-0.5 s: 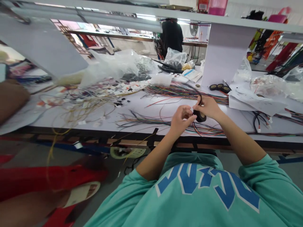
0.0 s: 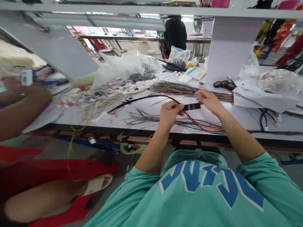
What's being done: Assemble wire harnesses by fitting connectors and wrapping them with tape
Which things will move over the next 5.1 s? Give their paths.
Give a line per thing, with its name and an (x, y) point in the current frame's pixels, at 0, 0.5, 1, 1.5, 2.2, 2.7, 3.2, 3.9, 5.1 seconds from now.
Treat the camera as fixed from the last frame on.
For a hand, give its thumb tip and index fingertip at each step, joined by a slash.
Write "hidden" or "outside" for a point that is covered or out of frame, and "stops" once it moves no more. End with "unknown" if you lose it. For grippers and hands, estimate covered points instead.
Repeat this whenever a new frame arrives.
black tape roll: (192, 107) (188, 108) (183, 108) (178, 121) (177, 122) (179, 126) (178, 134) (180, 138) (185, 140)
multicolored wire harness with white connector: (179, 105) (176, 108) (176, 112) (174, 108) (173, 106) (177, 114) (178, 122) (180, 124) (183, 128)
left hand: (185, 105)/(180, 110) (181, 106)/(178, 110) (181, 109)/(179, 111) (179, 109)/(178, 110) (179, 107)/(178, 109) (178, 112)/(178, 113) (180, 123)/(180, 122) (182, 126)/(180, 126) (186, 131)/(185, 130)
right hand: (196, 98)/(193, 97) (183, 114)/(187, 118) (187, 112)/(189, 109) (216, 97)/(213, 98) (204, 156)/(190, 158) (191, 124)/(190, 122) (189, 126)/(185, 127) (191, 126)/(186, 125) (196, 122)/(195, 118)

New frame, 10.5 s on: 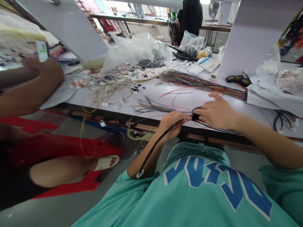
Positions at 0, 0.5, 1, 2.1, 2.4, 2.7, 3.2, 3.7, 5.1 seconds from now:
black tape roll: (196, 114) (189, 123) (196, 130) (199, 113) (191, 123) (197, 121) (197, 121) (200, 121) (208, 116)
multicolored wire harness with white connector: (189, 117) (191, 112) (193, 115) (198, 115) (199, 115) (198, 109) (199, 110) (196, 107) (202, 114)
left hand: (188, 118)/(191, 120) (188, 111)/(190, 111) (193, 115)/(194, 118) (199, 117)/(197, 114) (200, 115)/(199, 113) (197, 108)/(197, 111) (200, 110)/(198, 114) (203, 111)/(200, 113) (204, 115)/(202, 119)
right hand: (199, 122)/(197, 116) (199, 121)/(195, 119) (200, 122)/(193, 116) (199, 113)/(192, 115) (198, 116)/(192, 115) (200, 112)/(199, 114) (198, 115)/(199, 116) (201, 118)/(198, 110) (209, 116)/(201, 113)

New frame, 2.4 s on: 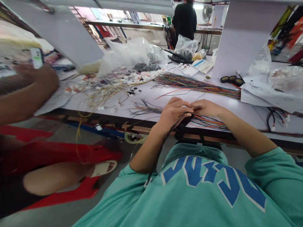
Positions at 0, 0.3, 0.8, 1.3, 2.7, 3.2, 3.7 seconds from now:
black tape roll: (185, 122) (191, 121) (192, 121) (195, 121) (202, 115) (198, 124) (192, 135)
multicolored wire harness with white connector: (193, 115) (192, 109) (193, 110) (191, 108) (197, 114) (197, 116) hidden
left hand: (193, 114)/(193, 113) (191, 107)/(191, 111) (194, 110)/(193, 114) (197, 111)/(194, 112) (198, 115)/(197, 118) (197, 114)/(195, 120) unknown
right hand: (192, 115)/(187, 115) (194, 112)/(193, 113) (193, 115)/(194, 116) (196, 118)/(193, 110) (203, 115)/(196, 113) (200, 114)/(201, 117) (191, 136)/(191, 140)

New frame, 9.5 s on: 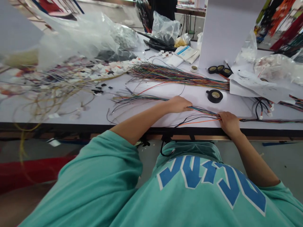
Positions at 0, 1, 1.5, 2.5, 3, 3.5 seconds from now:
multicolored wire harness with white connector: (196, 109) (189, 106) (190, 108) (189, 111) (191, 112) (187, 108)
left hand: (191, 110)/(185, 110) (163, 109)/(166, 103) (161, 116)/(164, 116) (120, 95)/(117, 97) (119, 94)/(113, 95) (94, 99)/(87, 89)
right hand: (220, 117)/(217, 115) (216, 116)/(214, 113) (216, 116)/(214, 113) (179, 121)/(179, 121) (176, 123)/(176, 123) (187, 111)/(187, 103)

